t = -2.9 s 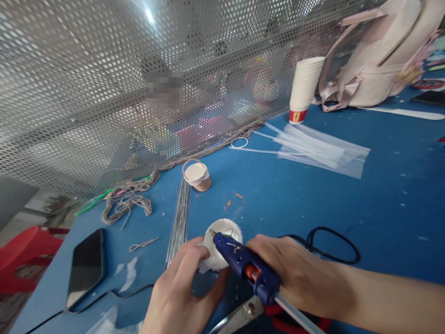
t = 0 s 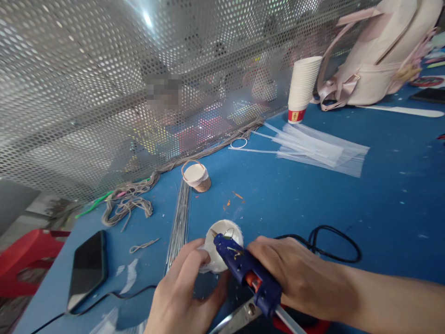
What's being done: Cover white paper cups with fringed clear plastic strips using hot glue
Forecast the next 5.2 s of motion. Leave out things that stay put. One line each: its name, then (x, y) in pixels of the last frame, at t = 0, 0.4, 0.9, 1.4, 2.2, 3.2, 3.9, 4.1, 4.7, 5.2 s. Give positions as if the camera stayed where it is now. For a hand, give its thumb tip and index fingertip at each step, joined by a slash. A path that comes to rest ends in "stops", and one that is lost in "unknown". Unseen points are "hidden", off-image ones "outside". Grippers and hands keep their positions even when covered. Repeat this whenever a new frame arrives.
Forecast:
blue hot glue gun: (248, 273) (248, 275) (248, 276) (246, 277) (244, 282) (267, 280) (258, 206) (278, 202) stops
left hand: (216, 268)/(213, 272) (215, 267)/(213, 273) (216, 267)/(214, 272) (216, 270)/(214, 273) (216, 271)/(215, 270) (218, 273)/(217, 272) (218, 266)/(203, 224) (216, 264)/(204, 225) (217, 266)/(211, 229) (218, 254)/(206, 223)
right hand: (256, 271)/(255, 272) (257, 271)/(255, 276) (259, 269)/(255, 275) (270, 268)/(250, 266) (273, 271)/(249, 259) (274, 267)/(264, 264) (265, 209)/(258, 202) (229, 271)/(225, 256) (233, 225)/(233, 233) (232, 221)/(231, 223)

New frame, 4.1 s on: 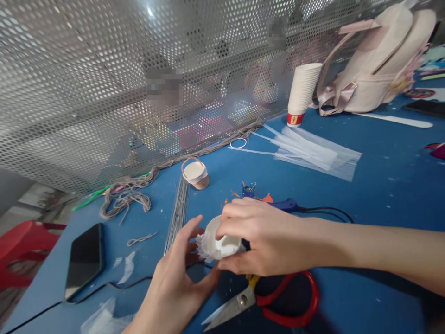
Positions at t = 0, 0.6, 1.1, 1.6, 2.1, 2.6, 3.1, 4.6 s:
left hand: (212, 257)/(203, 220) (213, 258)/(209, 224) (214, 247)/(204, 218) (207, 231)/(202, 212) (206, 225)/(202, 210) (205, 221)/(201, 210) (207, 222)/(202, 214) (208, 231)/(199, 215)
right hand: (224, 263)/(221, 249) (230, 221)/(229, 228) (229, 217)/(228, 219) (227, 210)/(216, 211) (227, 208)/(218, 210) (226, 209)/(217, 211) (220, 221)/(212, 210) (224, 204)/(220, 201)

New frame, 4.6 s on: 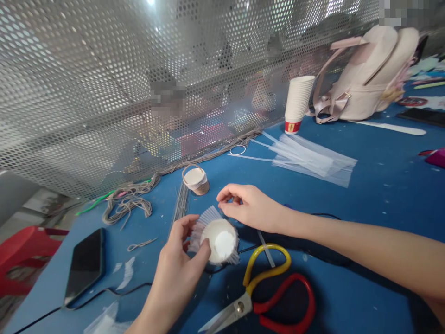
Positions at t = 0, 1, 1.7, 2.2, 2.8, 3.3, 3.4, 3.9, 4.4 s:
blue hot glue gun: (268, 206) (268, 206) (268, 206) (268, 206) (268, 206) (268, 206) (252, 211) (247, 233) (240, 240)
left hand: (206, 237)/(198, 221) (209, 246)/(201, 227) (199, 222)/(193, 212) (209, 226)/(209, 228) (210, 217)/(212, 224) (207, 230)/(210, 231) (206, 232)/(207, 235) (208, 239)/(209, 237) (197, 267)/(206, 250)
right hand: (222, 210)/(218, 207) (213, 233)/(214, 220) (232, 206)/(228, 206) (230, 224)/(230, 224) (229, 213)/(230, 216) (276, 216)/(261, 213) (274, 215)/(261, 211) (266, 256)/(258, 252) (247, 257)/(253, 257)

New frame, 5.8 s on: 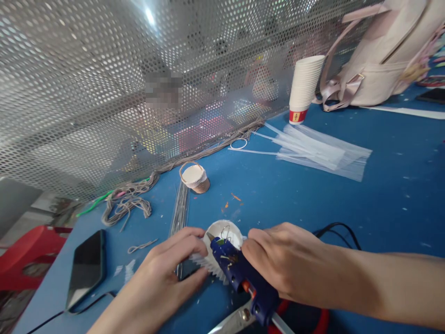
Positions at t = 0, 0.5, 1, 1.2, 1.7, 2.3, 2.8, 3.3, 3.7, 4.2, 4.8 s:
blue hot glue gun: (245, 277) (244, 269) (243, 264) (241, 264) (246, 268) (242, 269) (242, 264) (242, 266) (252, 256) (249, 238) (250, 245)
left hand: (201, 263)/(205, 265) (203, 259)/(202, 264) (203, 259)/(204, 264) (203, 259)/(204, 264) (204, 260)/(205, 265) (205, 259)/(205, 264) (207, 259)/(207, 266) (207, 258)/(209, 266) (212, 258)/(209, 271) (213, 258)/(212, 270) (215, 254)/(212, 267)
right hand: (269, 254)/(266, 271) (269, 254)/(261, 262) (264, 253)/(257, 260) (265, 251)/(257, 259) (268, 254)/(260, 260) (263, 254)/(257, 259) (265, 255)/(257, 259) (261, 258)/(256, 259) (264, 265)/(265, 264) (260, 256)/(260, 269) (255, 258)/(260, 264)

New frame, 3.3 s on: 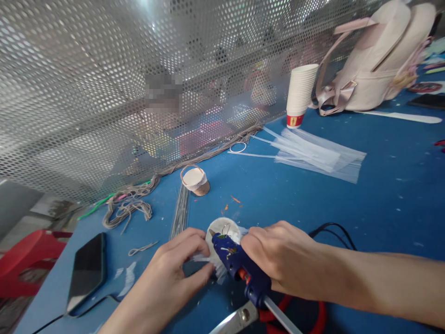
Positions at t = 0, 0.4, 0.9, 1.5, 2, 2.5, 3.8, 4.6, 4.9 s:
blue hot glue gun: (241, 266) (251, 256) (248, 239) (249, 245) (246, 251) (247, 254) (247, 248) stops
right hand: (260, 259)/(255, 260) (262, 264)/(264, 263) (258, 256)/(259, 269) (254, 258)/(258, 263) (256, 263)/(258, 268) (257, 263)/(260, 268) (257, 258)/(258, 263) (251, 261)/(258, 272) (249, 258)/(253, 269)

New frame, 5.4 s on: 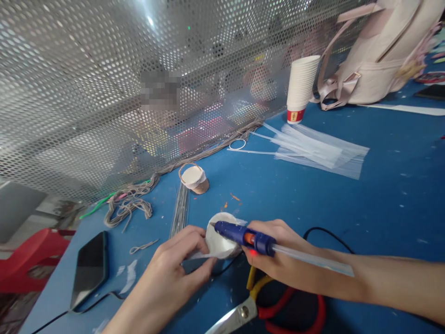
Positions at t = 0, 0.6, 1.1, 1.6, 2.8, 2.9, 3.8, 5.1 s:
blue hot glue gun: (245, 237) (244, 246) (246, 236) (248, 232) (260, 199) (261, 200) (280, 196) (280, 196)
left hand: (211, 253)/(208, 265) (211, 254)/(207, 266) (213, 253)/(209, 266) (212, 253)/(208, 267) (212, 255)/(216, 241) (213, 254)/(216, 233) (222, 246)/(208, 206) (221, 248)/(207, 204)
right hand: (249, 250)/(253, 260) (250, 257)/(253, 266) (250, 247)/(254, 259) (259, 246)/(248, 253) (275, 208)/(266, 202) (280, 209)/(267, 203) (213, 233)/(205, 219) (221, 212)/(215, 220)

